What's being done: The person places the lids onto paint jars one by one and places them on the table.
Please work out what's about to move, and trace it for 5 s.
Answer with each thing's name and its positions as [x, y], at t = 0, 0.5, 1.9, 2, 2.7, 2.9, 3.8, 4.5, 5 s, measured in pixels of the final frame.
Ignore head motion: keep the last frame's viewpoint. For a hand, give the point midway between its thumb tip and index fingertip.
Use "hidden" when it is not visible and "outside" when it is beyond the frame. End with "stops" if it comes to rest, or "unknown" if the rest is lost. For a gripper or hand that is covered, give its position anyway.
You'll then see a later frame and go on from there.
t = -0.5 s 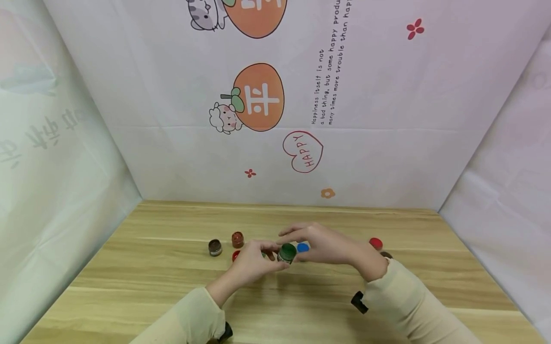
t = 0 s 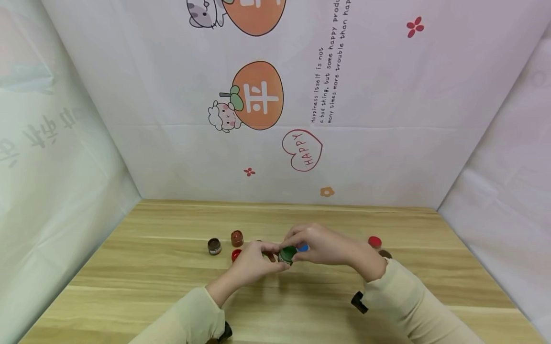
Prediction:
dark green paint jar with lid: [287, 255] [286, 255] [288, 242] [290, 240] [314, 243] [318, 245] [327, 260] stops
left hand: [294, 259] [292, 261] [290, 245] [285, 241] [252, 238] [249, 240] [247, 255] stops
right hand: [291, 256] [289, 258] [290, 241] [293, 239] [316, 242] [320, 244] [329, 259] stops

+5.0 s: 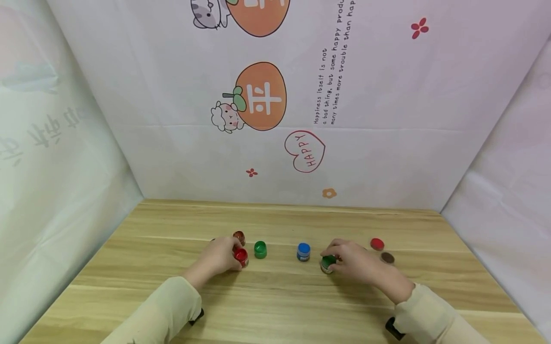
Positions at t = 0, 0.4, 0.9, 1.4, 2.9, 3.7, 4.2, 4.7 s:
red paint jar: [241, 257] [241, 254] [242, 251] [244, 250] [251, 253] [255, 256] [259, 255] [262, 251]
red lid: [377, 244] [377, 244] hidden hidden [377, 242] [376, 242] [371, 240] [358, 239]
left hand: [248, 260] [247, 258] [249, 256] [251, 252] [258, 255] [263, 258] [266, 259] [269, 255]
right hand: [330, 263] [330, 261] [337, 246] [355, 234] [378, 245] [377, 245] [373, 243] [359, 243]

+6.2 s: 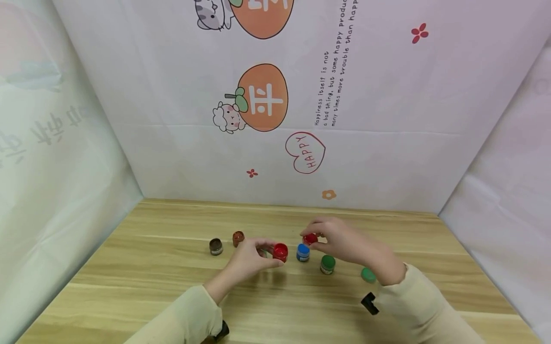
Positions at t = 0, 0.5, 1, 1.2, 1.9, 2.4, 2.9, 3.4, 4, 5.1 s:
red paint jar: [280, 252] [281, 255] [282, 256] [282, 257] [283, 257] stops
red lid: [310, 238] [288, 245] [284, 248] [284, 250] [285, 251] [286, 250] [287, 254] stops
right hand: [312, 244] [292, 251] [287, 254] [288, 255] [288, 255] [288, 257] [288, 258] [291, 261] stops

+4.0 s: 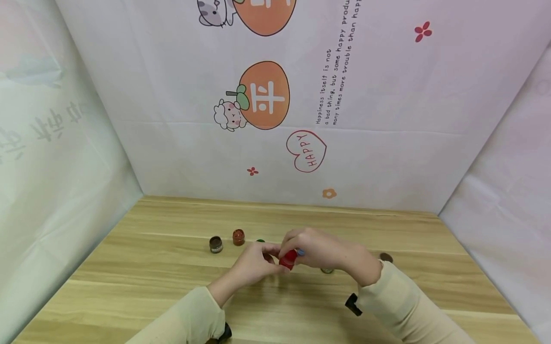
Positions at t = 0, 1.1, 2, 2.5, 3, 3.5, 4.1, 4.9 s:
right hand: [290, 263] [291, 261] [290, 261] [290, 258] [289, 254] [294, 258] [290, 250] [289, 248]

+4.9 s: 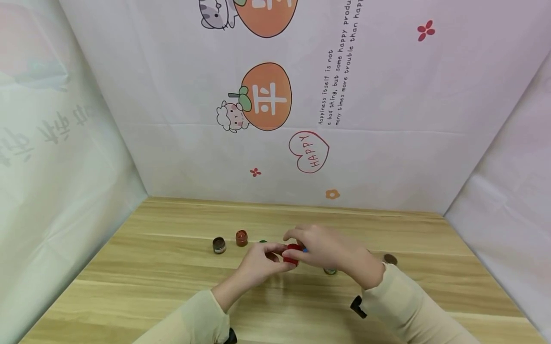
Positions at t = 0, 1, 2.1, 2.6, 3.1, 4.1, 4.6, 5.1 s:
right hand: [291, 249] [294, 253] [294, 254] stops

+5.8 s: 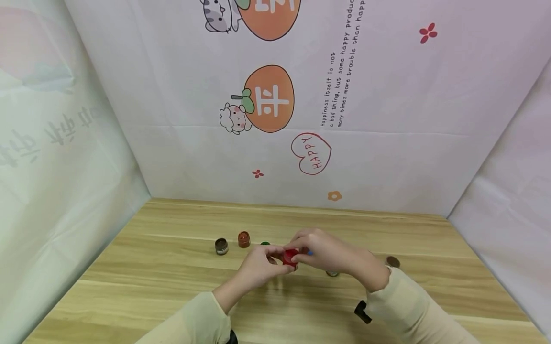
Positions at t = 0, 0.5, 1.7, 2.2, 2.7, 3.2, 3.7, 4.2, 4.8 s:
red paint jar: [290, 259] [287, 264] [278, 281] stops
red lid: [291, 254] [287, 260] [279, 278] stops
left hand: [299, 262] [295, 267] [285, 285] [283, 287] [282, 269] [265, 233] [255, 228] [251, 237] [248, 241]
right hand: [293, 257] [304, 251] [349, 242] [357, 244] [360, 246] [364, 250] [367, 254] stops

